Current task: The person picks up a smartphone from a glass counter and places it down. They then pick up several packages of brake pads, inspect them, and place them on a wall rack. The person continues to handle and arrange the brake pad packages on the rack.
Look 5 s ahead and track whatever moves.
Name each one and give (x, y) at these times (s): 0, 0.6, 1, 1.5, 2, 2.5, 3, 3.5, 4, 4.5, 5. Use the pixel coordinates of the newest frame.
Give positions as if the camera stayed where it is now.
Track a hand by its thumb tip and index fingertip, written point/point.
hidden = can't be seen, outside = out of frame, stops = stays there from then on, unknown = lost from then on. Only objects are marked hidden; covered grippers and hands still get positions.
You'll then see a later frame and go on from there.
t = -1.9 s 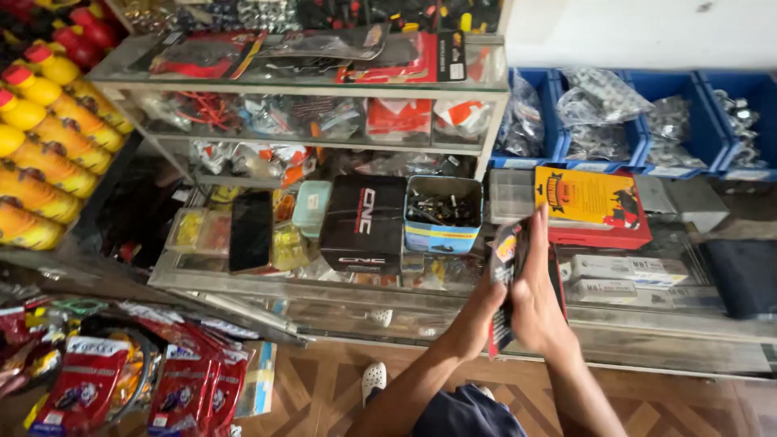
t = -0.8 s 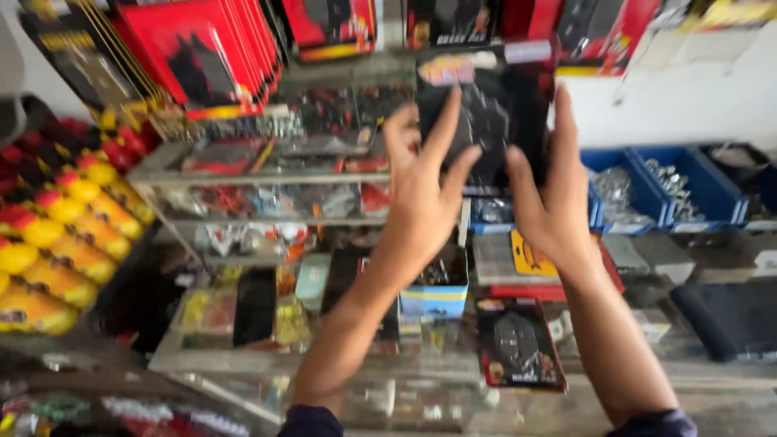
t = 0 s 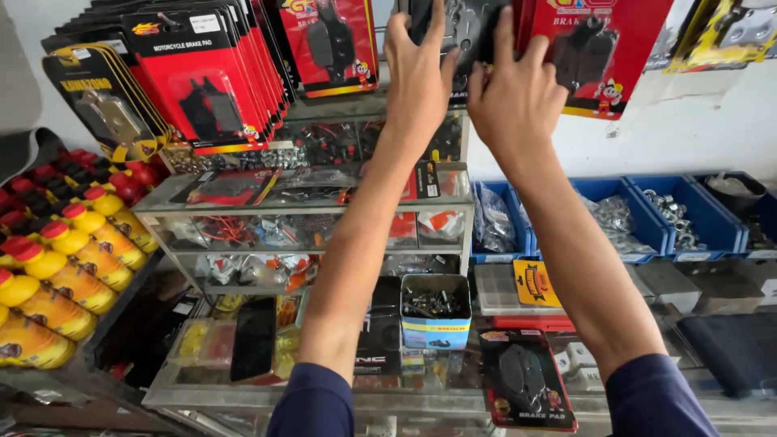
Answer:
black brake pad package: (461, 34) (443, 97) hidden hidden hidden hidden hidden hidden hidden hidden hidden
black smartphone: (255, 337) (255, 337) (261, 319) (263, 321) (252, 335) (258, 336) stops
gray wiping cloth: hidden (466, 270) (530, 342) (562, 379) (515, 377) hidden hidden hidden hidden hidden (578, 401)
left hand: (454, 52)/outside (422, 299)/(429, 263) (279, 320)/(237, 322) (284, 324)/(250, 329) (278, 352)/(228, 332) (277, 381)/(237, 347) (282, 379)/(244, 350) (278, 383)/(238, 350) (278, 387)/(236, 356) (272, 375)/(229, 347) (315, 405)/(307, 374)
right hand: (483, 61)/(511, 6) (450, 278)/(458, 250) (515, 341)/(518, 316) (545, 380)/(554, 360) (524, 397)/(506, 366) (260, 356)/(268, 380) (256, 351)/(266, 341) (259, 352)/(269, 335) (266, 353)/(269, 337) (298, 401)/(286, 379) (574, 382)/(561, 360)

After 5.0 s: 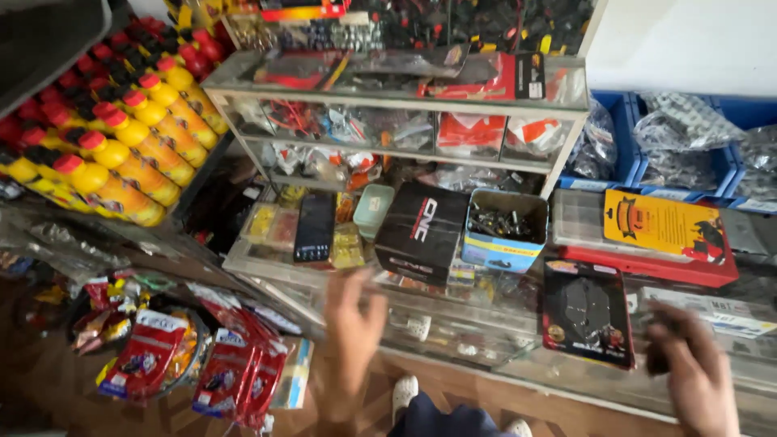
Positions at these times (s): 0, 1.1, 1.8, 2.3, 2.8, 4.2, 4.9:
black brake pad package: (586, 312) (608, 320) (596, 311) (591, 297) (609, 291) (636, 293) (603, 290)
gray wiping cloth: (658, 352) (658, 343) (658, 352) (631, 332) (644, 337) (685, 316) (685, 240)
left hand: (377, 296)/(372, 268) (583, 333)/(570, 291) (570, 314)/(572, 290) (557, 296)/(562, 277) (578, 290)/(591, 275) (599, 286)/(611, 270) (572, 283)/(590, 264)
right hand: (661, 333)/(651, 308) (634, 334)/(657, 337) (624, 341)/(643, 332) (603, 371)/(627, 330) (601, 393)/(640, 335) (640, 352)/(688, 314) (595, 286)/(633, 229)

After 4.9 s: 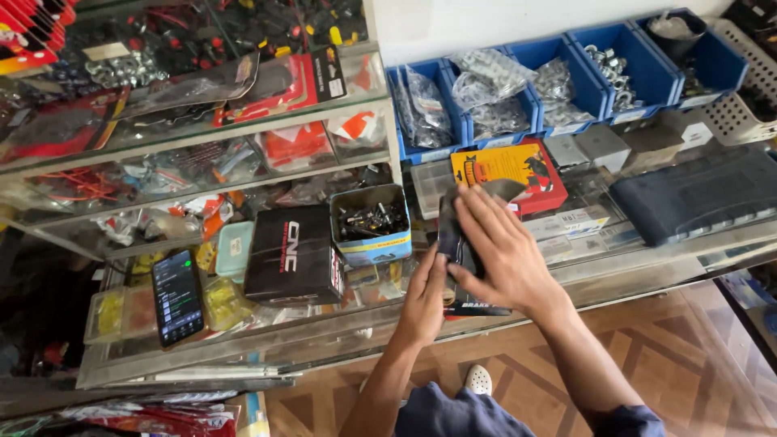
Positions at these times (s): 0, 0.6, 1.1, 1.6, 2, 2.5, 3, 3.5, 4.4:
black brake pad package: (463, 257) (463, 235) (464, 262) (456, 244) (457, 257) (452, 260) (452, 259) (454, 253) (471, 231)
gray wiping cloth: (498, 197) (517, 254) (501, 223) (469, 278) (500, 223) (471, 228) (444, 231) (446, 218) (488, 196)
left hand: (436, 262)/(446, 236) (430, 237)/(424, 212) (437, 256)/(445, 233) (418, 247)/(428, 229) (429, 255)/(430, 240) (426, 257)/(425, 239) (425, 257)/(431, 240) (427, 249)/(433, 235) (443, 237)/(439, 218)
right hand: (446, 269)/(456, 202) (489, 335)/(489, 276) (457, 308)/(456, 240) (470, 321)/(463, 305) (473, 261)/(488, 236) (466, 256)/(462, 241) (443, 272)/(451, 225) (432, 274)/(452, 214) (488, 245)/(497, 185)

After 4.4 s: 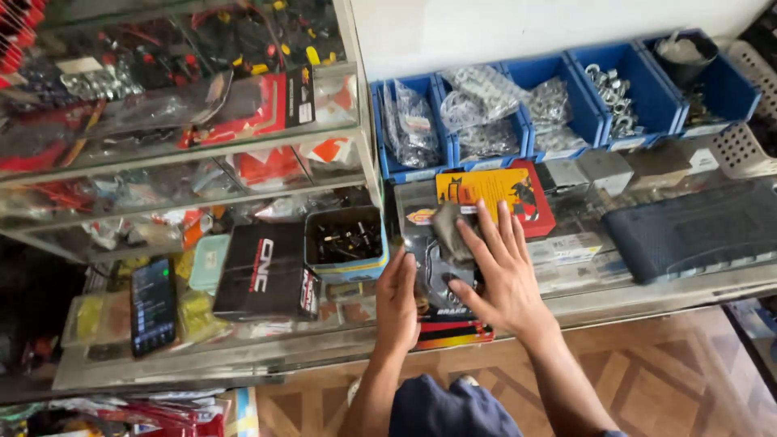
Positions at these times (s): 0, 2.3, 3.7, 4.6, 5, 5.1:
black brake pad package: (441, 261) (374, 329) (379, 337) (409, 304) (402, 315) (419, 324)
gray wiping cloth: (452, 231) outside (422, 292) (364, 317) (411, 289) (417, 277)
left hand: (410, 267)/(411, 246) (325, 335)/(338, 307) (331, 349)/(321, 307) (382, 346)/(403, 318) (392, 344)/(411, 317) (405, 339)/(431, 339)
right hand: (449, 281)/(461, 220) (492, 419)/(464, 376) (430, 336)/(449, 316) (373, 419)/(371, 338) (416, 389)/(428, 309) (417, 365)/(431, 285)

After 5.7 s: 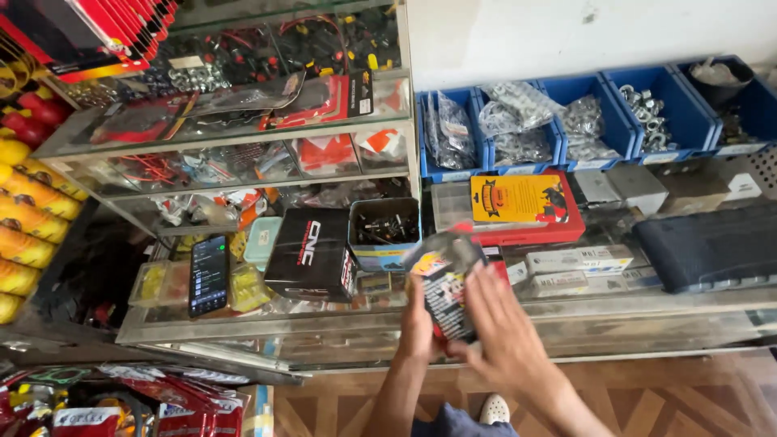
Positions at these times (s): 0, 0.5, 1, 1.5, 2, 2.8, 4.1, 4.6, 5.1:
black brake pad package: (447, 289) (439, 285) (479, 255) (483, 247) (498, 248) (488, 244) outside hidden hidden
gray wiping cloth: (459, 252) (452, 248) (475, 226) (502, 200) (490, 217) (473, 242) (449, 90) (449, 102) (449, 112)
left hand: (408, 278)/(450, 270) (412, 272)/(443, 260) (459, 269)/(458, 253) (464, 256)/(472, 239) (445, 252)/(478, 248) (461, 257)/(478, 260) unknown
right hand: (453, 341)/(470, 274) (452, 353)/(458, 279) (504, 283)/(496, 271) (523, 273)/(525, 223) (521, 337)/(499, 294) (491, 300)/(477, 273) (415, 1)/outside unknown

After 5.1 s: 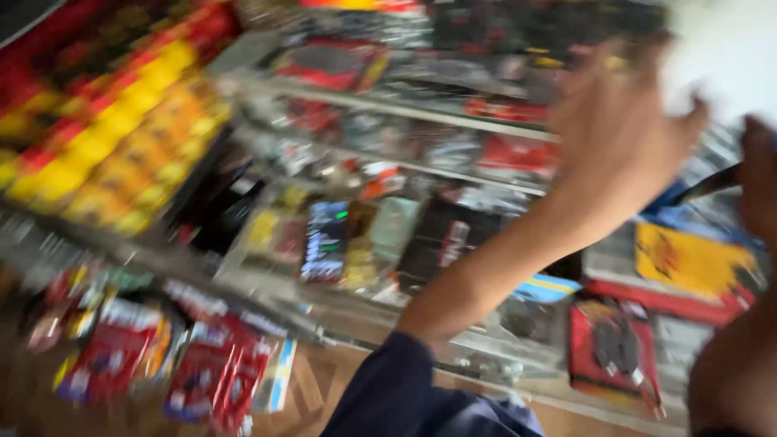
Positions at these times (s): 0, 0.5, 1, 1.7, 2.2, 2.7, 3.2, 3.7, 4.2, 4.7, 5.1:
red brake pad package: (613, 348) (613, 348) (624, 370) (645, 388) (634, 373) (642, 363) (612, 353) (614, 345) (630, 362) (657, 370) (615, 346)
gray wiping cloth: (714, 185) (685, 296) (660, 393) (752, 418) (707, 419) (630, 375) (564, 338) (650, 396) (701, 379) (688, 394) (677, 405)
left hand: (699, 98)/(662, 41) (601, 379)/(588, 360) (609, 374)/(588, 364) (626, 380)/(628, 370) (609, 355)/(609, 364) (594, 359)/(613, 354) (544, 318)/(577, 350) (583, 338)/(592, 329) (599, 350)/(608, 361) (588, 346)/(622, 352) (587, 331)/(597, 320)
right hand: (747, 157)/(755, 157) (641, 369)/(680, 389) (636, 385)/(657, 395) outside/(743, 418) outside/(709, 413) (594, 396)/(622, 339) (540, 407)/(552, 350) outside/(633, 407) outside/(686, 384) (612, 407)/(645, 346) outside/(655, 418)

